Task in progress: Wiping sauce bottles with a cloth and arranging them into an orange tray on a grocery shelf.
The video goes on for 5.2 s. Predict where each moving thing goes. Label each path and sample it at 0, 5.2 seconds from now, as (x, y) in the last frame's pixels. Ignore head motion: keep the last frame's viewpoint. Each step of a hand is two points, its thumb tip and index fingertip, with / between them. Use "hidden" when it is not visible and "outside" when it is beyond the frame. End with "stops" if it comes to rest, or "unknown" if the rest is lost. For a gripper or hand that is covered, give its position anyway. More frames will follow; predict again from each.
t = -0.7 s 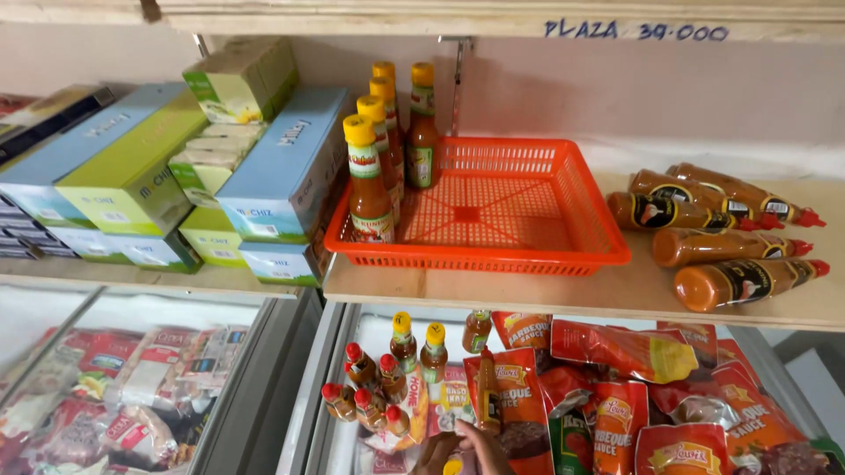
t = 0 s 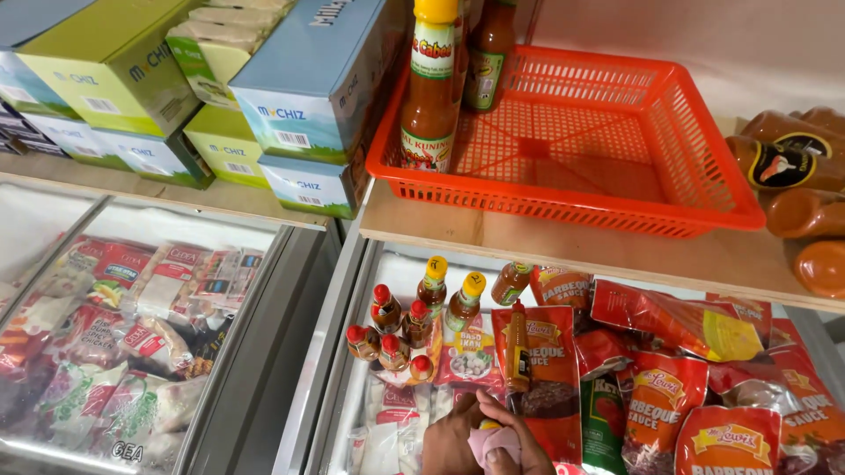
pink cloth: (494, 446) (559, 414)
yellow-capped sauce bottle: (488, 430) (545, 365)
left hand: (496, 439)/(490, 405) (465, 356)/(461, 313)
right hand: (493, 443)/(491, 409) (534, 407)/(557, 347)

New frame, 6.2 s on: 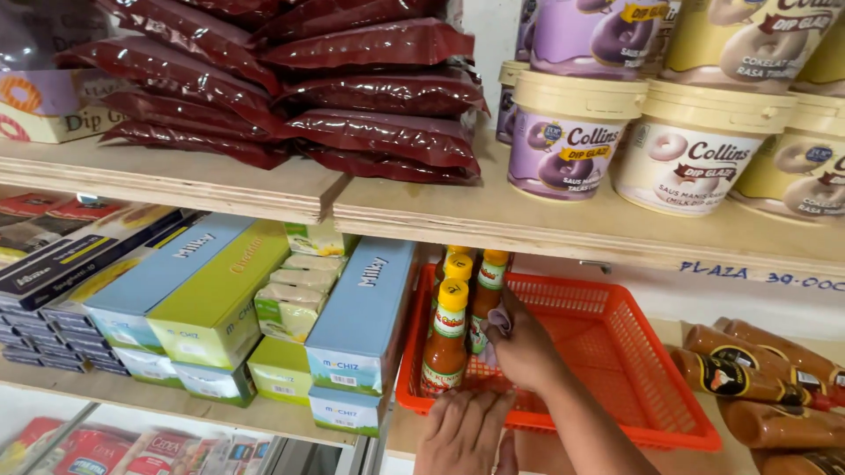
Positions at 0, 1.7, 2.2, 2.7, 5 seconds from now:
pink cloth: (498, 325) hidden outside outside outside
left hand: (508, 439)/(505, 391) (505, 456)/(500, 402) outside/(500, 435) outside outside
right hand: (485, 328)/(485, 293) outside outside outside outside

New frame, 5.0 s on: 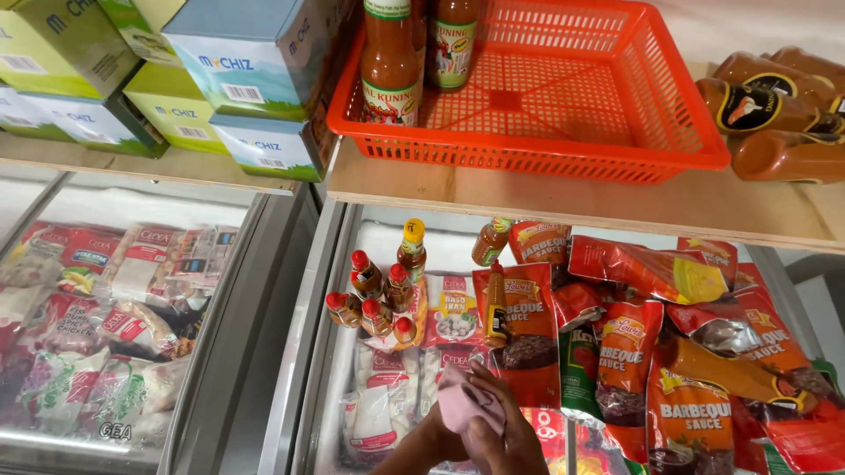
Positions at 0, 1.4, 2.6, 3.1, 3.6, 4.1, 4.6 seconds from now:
pink cloth: (467, 402) (471, 380) (433, 404) (498, 397) (505, 421) (511, 381) (494, 405)
yellow-capped sauce bottle: (462, 429) hidden hidden hidden (484, 419) (486, 389) (466, 400)
left hand: (459, 466)/(484, 474) (500, 406)/(505, 394) unknown
right hand: (480, 408)/(483, 372) (486, 397)/(479, 372) (453, 447)/(456, 413) (516, 421)/(516, 407) (514, 381)/(516, 378) (507, 377)/(503, 381) (494, 425)/(489, 376)

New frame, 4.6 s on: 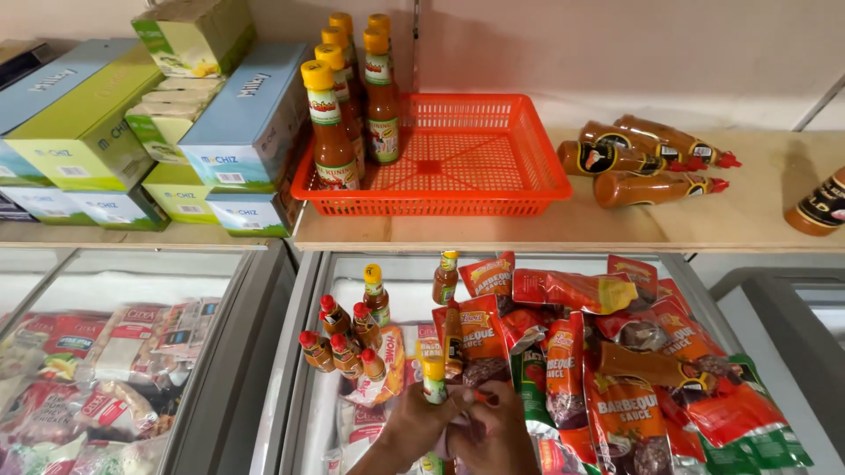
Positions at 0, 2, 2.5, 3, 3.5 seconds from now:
pink cloth: (462, 420) (539, 387) (442, 255) (418, 238) (408, 227)
yellow-capped sauce bottle: (433, 412) (513, 367) (512, 279) (434, 138) (399, 145)
left hand: (469, 389)/(473, 388) (540, 367)/(486, 317) (442, 274)/(431, 260) (399, 232)/(392, 188) (396, 238)/(391, 201)
right hand: (465, 439)/(455, 392) (493, 413)/(495, 379) (495, 326)/(503, 272) (405, 162)/(425, 137) (382, 176)/(394, 147)

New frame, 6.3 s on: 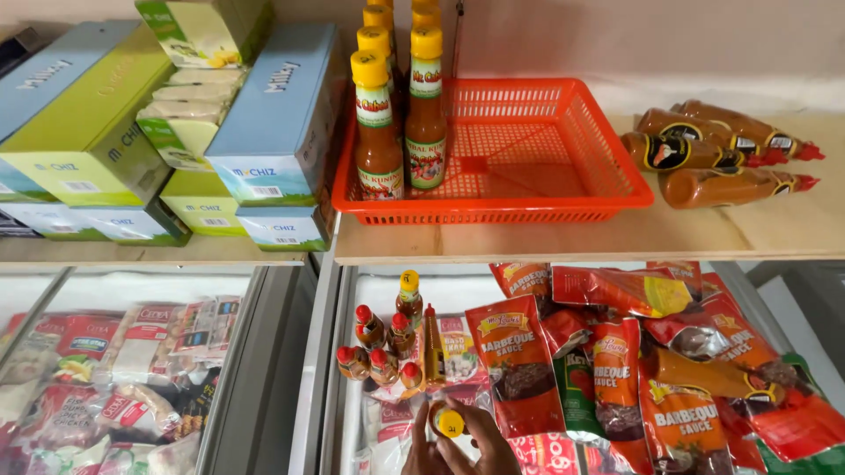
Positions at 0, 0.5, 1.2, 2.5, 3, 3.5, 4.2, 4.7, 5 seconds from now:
pink cloth: (462, 450) outside (471, 437) (456, 422) (470, 438) (446, 425) (477, 417) (535, 392) (554, 385)
yellow-capped sauce bottle: (446, 425) (445, 430) (451, 428) (448, 428) (447, 420) (441, 430) (472, 433) (493, 435) (498, 412)
red-capped sauce bottle: (412, 379) (395, 409) (405, 383) (415, 390) (420, 385) (422, 386) (424, 375) (413, 386) (449, 406)
left hand: (451, 459)/(429, 415) (456, 437)/(438, 398) (446, 443)/(449, 398) (452, 449)/(457, 409) (448, 442)/(447, 412) (446, 439)/(448, 403) (454, 443)/(439, 389) (439, 416)/(441, 404) (461, 445)/(453, 413)
right hand: (441, 442)/(450, 399) (460, 459)/(465, 430) (452, 439)/(476, 411) (475, 414)/(475, 386) (487, 407)/(465, 399) (445, 425)/(447, 402) (462, 411)/(470, 396) (575, 365)/(540, 369) (577, 362)/(546, 356)

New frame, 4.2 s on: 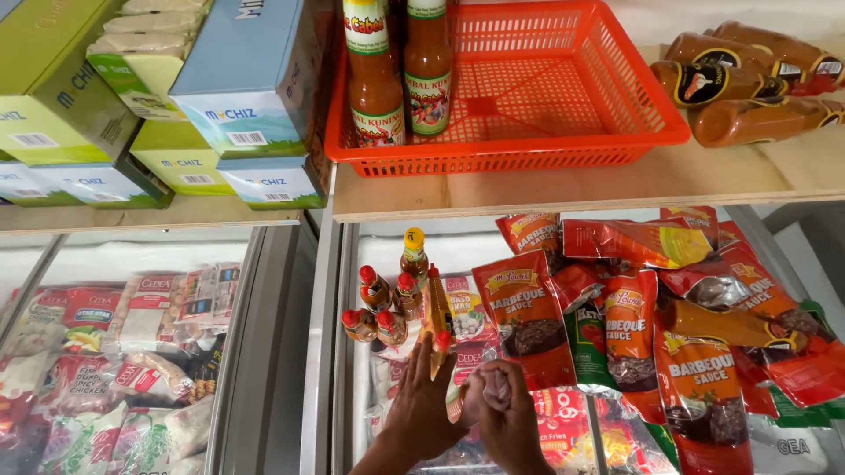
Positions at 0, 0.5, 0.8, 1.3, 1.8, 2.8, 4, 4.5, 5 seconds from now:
pink cloth: (492, 391) (554, 366) (575, 359) (466, 394) (522, 388) (520, 123) hidden (484, 361) hidden
yellow-capped sauce bottle: (487, 408) (510, 409) (515, 387) (486, 349) (500, 365) (506, 50) (418, 79) stops
red-capped sauce bottle: (437, 350) (426, 362) (465, 382) (433, 342) (425, 355) (419, 204) (477, 306) (478, 343) hidden
left hand: (470, 417)/(453, 363) (454, 391)/(456, 378) (478, 420)/(468, 387) (462, 399)/(444, 360) (482, 419)/(452, 367) (448, 235)/(402, 185) unknown
right hand: (478, 384)/(485, 369) (598, 338)/(559, 342) (600, 335)/(566, 329) (481, 368)/(496, 344) (521, 318)/(517, 335) (472, 117)/(529, 41) (496, 263)/(475, 284) (481, 363)/(496, 297) (482, 410)/(491, 391)

